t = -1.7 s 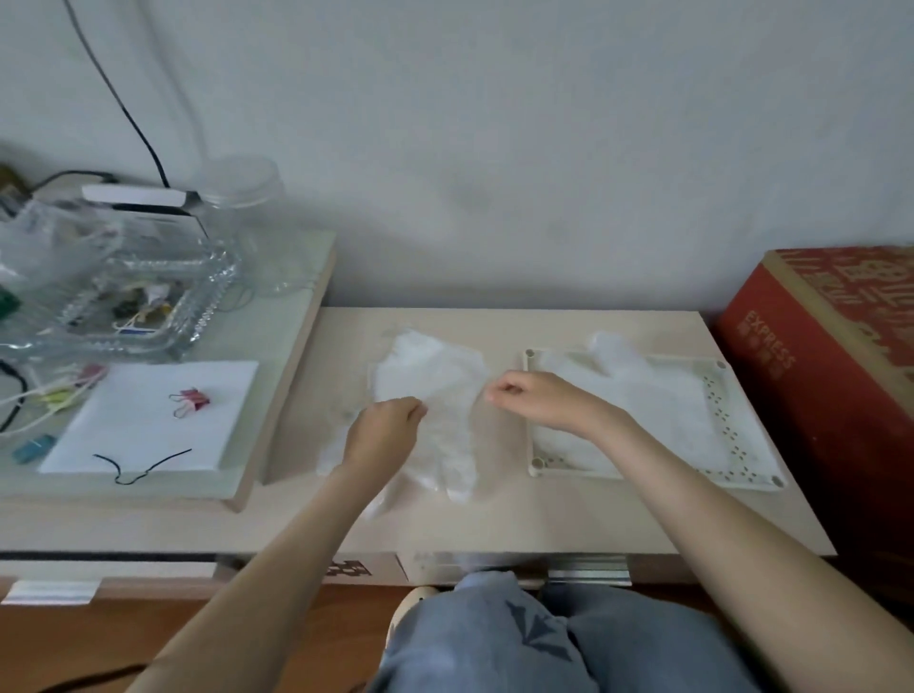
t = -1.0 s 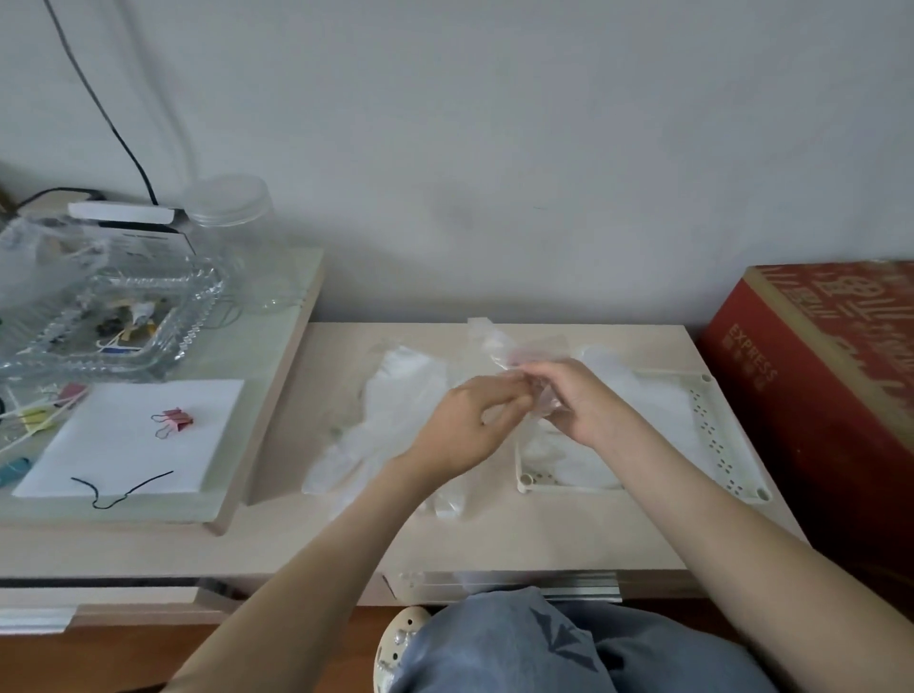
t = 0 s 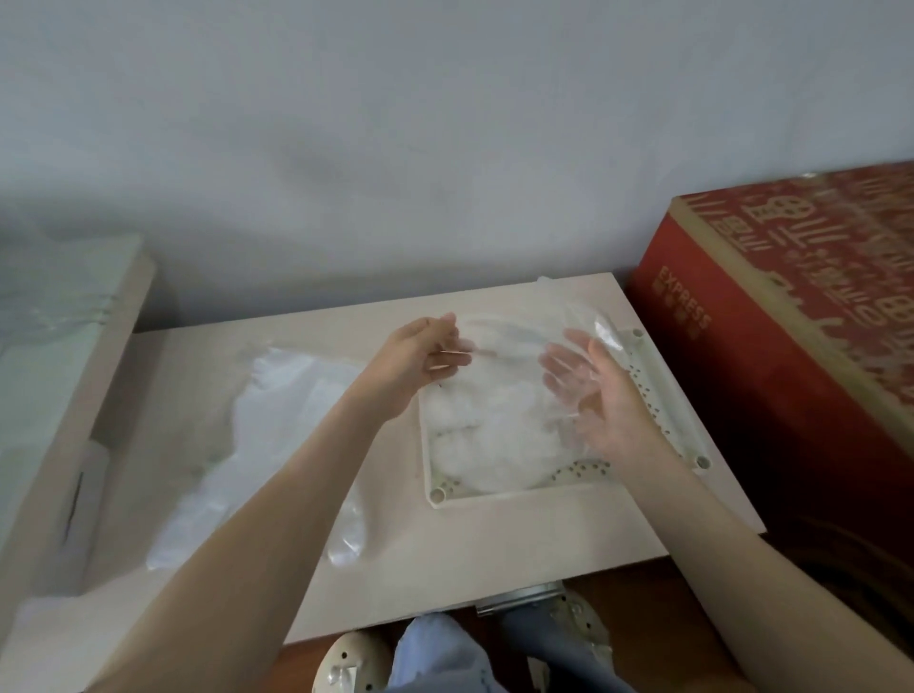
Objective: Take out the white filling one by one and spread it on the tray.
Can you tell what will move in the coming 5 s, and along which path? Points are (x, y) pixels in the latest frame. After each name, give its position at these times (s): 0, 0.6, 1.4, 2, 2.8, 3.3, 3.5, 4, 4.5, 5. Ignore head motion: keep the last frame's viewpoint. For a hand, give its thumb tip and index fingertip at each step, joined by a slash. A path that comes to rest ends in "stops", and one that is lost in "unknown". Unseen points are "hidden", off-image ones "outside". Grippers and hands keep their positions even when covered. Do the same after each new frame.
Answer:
clear plastic disposable glove: (526, 369) (535, 384) (532, 401) (540, 402) (554, 403) (559, 400) (557, 394) (544, 391) (560, 402) (562, 409)
left hand: (453, 317)/(458, 335) (485, 335)/(488, 354) (479, 401)/(481, 391) (455, 361)/(458, 364) (551, 429)/(544, 376) (539, 456)/(530, 383) (575, 443)/(545, 347) (489, 420)/(530, 370) (539, 405)/(536, 364) (525, 434)/(520, 376)
right hand: (591, 339)/(563, 335) (584, 348)/(559, 354) (583, 392)/(579, 370) (598, 406)/(601, 361) (582, 390)/(593, 361) (617, 385)/(610, 380) (610, 374)/(599, 362) (604, 409)/(590, 397) (632, 426)/(601, 410) (600, 359)/(585, 374)

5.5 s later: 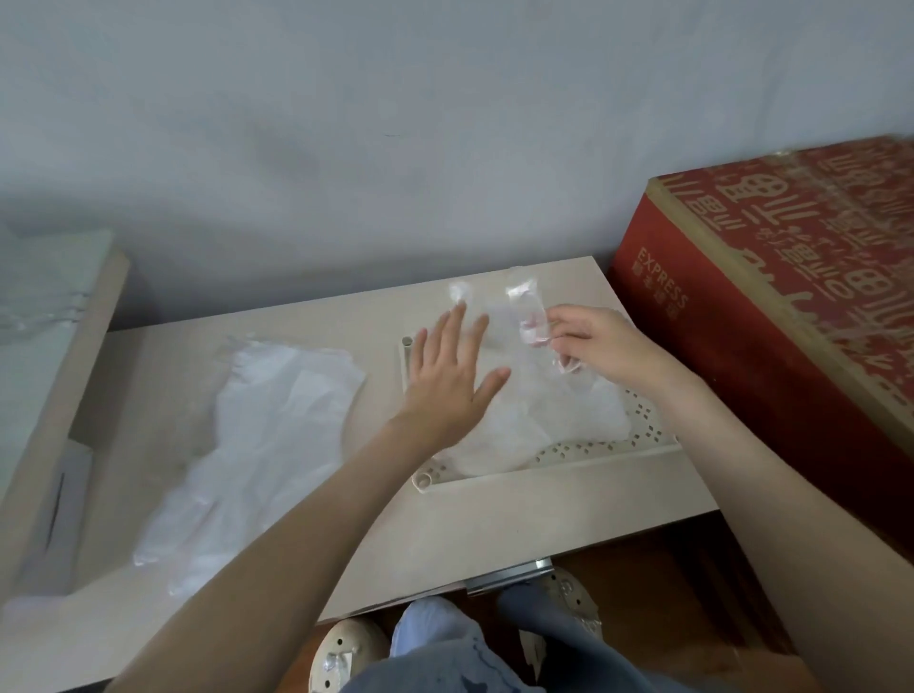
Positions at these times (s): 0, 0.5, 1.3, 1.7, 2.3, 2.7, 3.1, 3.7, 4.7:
clear plastic disposable glove: (520, 372) (513, 363) (509, 392) (509, 397) (502, 403) (507, 385) (523, 391) (516, 383) (501, 399)
left hand: (506, 366)/(479, 310) (481, 333)/(480, 347) (479, 334)/(487, 362) (474, 356)/(479, 363) (485, 361)/(481, 368) (451, 305)/(427, 304) (522, 415)/(528, 370) (522, 410)/(523, 361) (514, 435)/(504, 362)
right hand: (559, 344)/(529, 329) (563, 315)/(535, 289) (559, 354)/(552, 354) (568, 352)/(561, 350) (570, 343)/(562, 340) (579, 342)/(568, 338) (574, 366)/(551, 343) (518, 330)/(505, 307) (544, 378)/(544, 340)

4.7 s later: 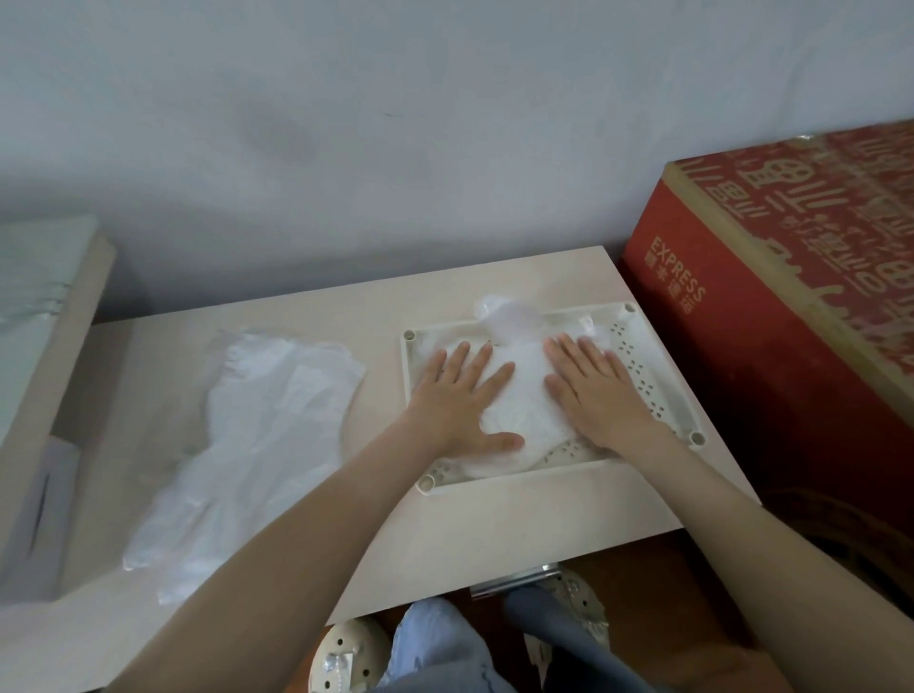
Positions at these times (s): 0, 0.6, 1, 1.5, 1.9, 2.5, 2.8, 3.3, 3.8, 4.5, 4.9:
clear plastic disposable glove: hidden hidden hidden (258, 464) (344, 419) (458, 393) (497, 392) (516, 382) (510, 322) (516, 371) (519, 368)
left hand: (520, 435)/(510, 358) (422, 375)/(420, 348) (290, 485)/(280, 438) (256, 425)/(260, 425) (384, 415)/(384, 408) (400, 325)/(381, 302) (459, 326)/(458, 338) (472, 352)/(471, 359) (454, 333)/(478, 358) (447, 334)/(459, 350) (448, 338)/(450, 349)
right hand: (552, 375)/(552, 336) (525, 376)/(520, 325) (432, 407)/(423, 376) (355, 408)/(367, 410) (362, 329)/(348, 353) (478, 340)/(455, 321) (527, 337)/(514, 319) (601, 285)/(546, 326) (542, 279)/(514, 261) (580, 336)/(566, 312) (576, 373)/(564, 339)

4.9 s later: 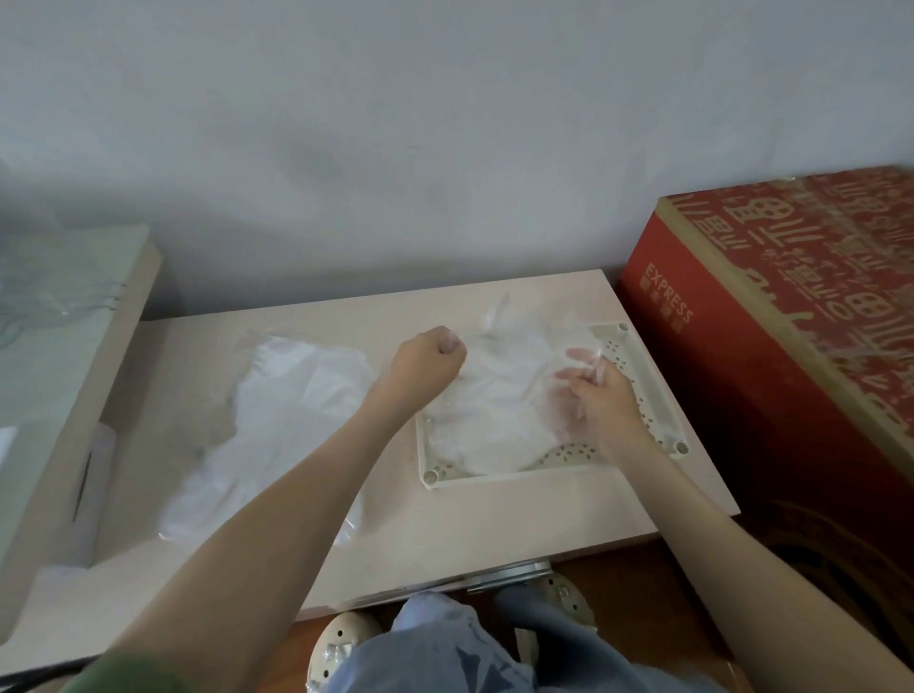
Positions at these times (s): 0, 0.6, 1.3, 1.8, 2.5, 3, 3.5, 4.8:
clear plastic disposable glove: (520, 374) (534, 379) (540, 386) (519, 396) (519, 396) (519, 396) (519, 396) hidden
left hand: (456, 346)/(457, 357) (546, 421)/(535, 362) (530, 441)/(526, 375) (523, 447)/(523, 377) (533, 393)/(519, 336) (436, 379)/(427, 343) (307, 471)/(290, 440) (325, 350)/(337, 329)
right hand: (572, 383)/(562, 351) (577, 390)/(576, 356) (613, 392)/(640, 339) (546, 385)/(553, 350) (539, 383)/(550, 348) (542, 373)/(546, 331) (437, 414)/(425, 368) (405, 352)/(385, 349)

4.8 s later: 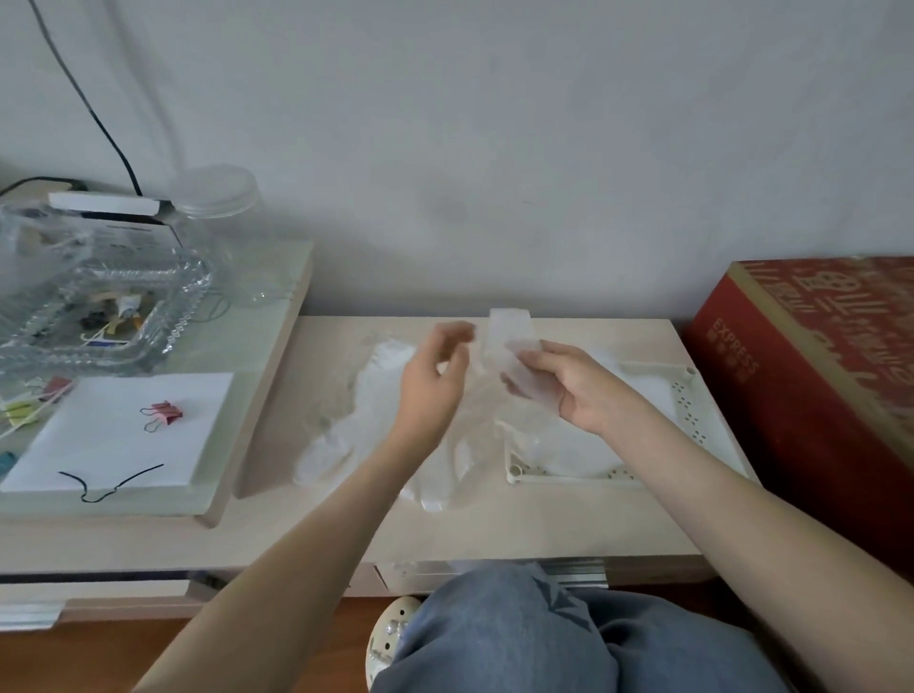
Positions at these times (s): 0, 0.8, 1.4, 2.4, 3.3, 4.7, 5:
clear plastic disposable glove: (508, 380) (571, 414) (572, 411) (595, 415) (612, 374) (614, 405) (620, 406)
left hand: (464, 346)/(474, 332) (538, 344)/(535, 348) (561, 345)/(562, 349) (550, 363)/(559, 353) (552, 402)/(583, 345) (582, 442)/(604, 393) (572, 412)/(599, 405)
right hand: (517, 358)/(503, 354) (603, 350)/(580, 356) (598, 393)/(603, 379) (668, 403)/(667, 413) (656, 351)/(641, 347) (663, 411)/(655, 409) (671, 404)/(661, 406)

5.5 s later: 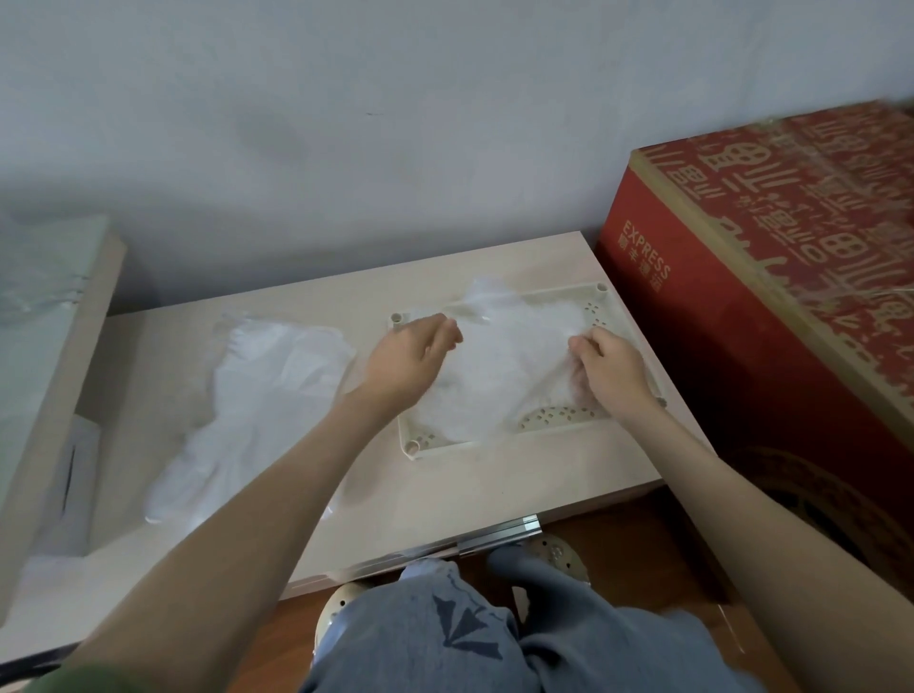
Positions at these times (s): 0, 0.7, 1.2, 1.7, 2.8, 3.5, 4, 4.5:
clear plastic disposable glove: (514, 357) (518, 355) (511, 310) (506, 284) (494, 354) (512, 354) stops
left hand: (450, 320)/(459, 344) (472, 331)/(459, 337) (489, 356)/(497, 375) (496, 353)/(497, 352) (423, 322)/(428, 314) (461, 384)/(475, 354) (475, 364)/(490, 338) (481, 372)/(485, 338)
right hand: (576, 338)/(575, 361) (581, 320)/(574, 324) (567, 284)/(565, 277) (560, 274)/(564, 266) (573, 327)/(562, 301) (569, 333)/(561, 317) (561, 320)/(556, 299) (557, 342)/(582, 292)

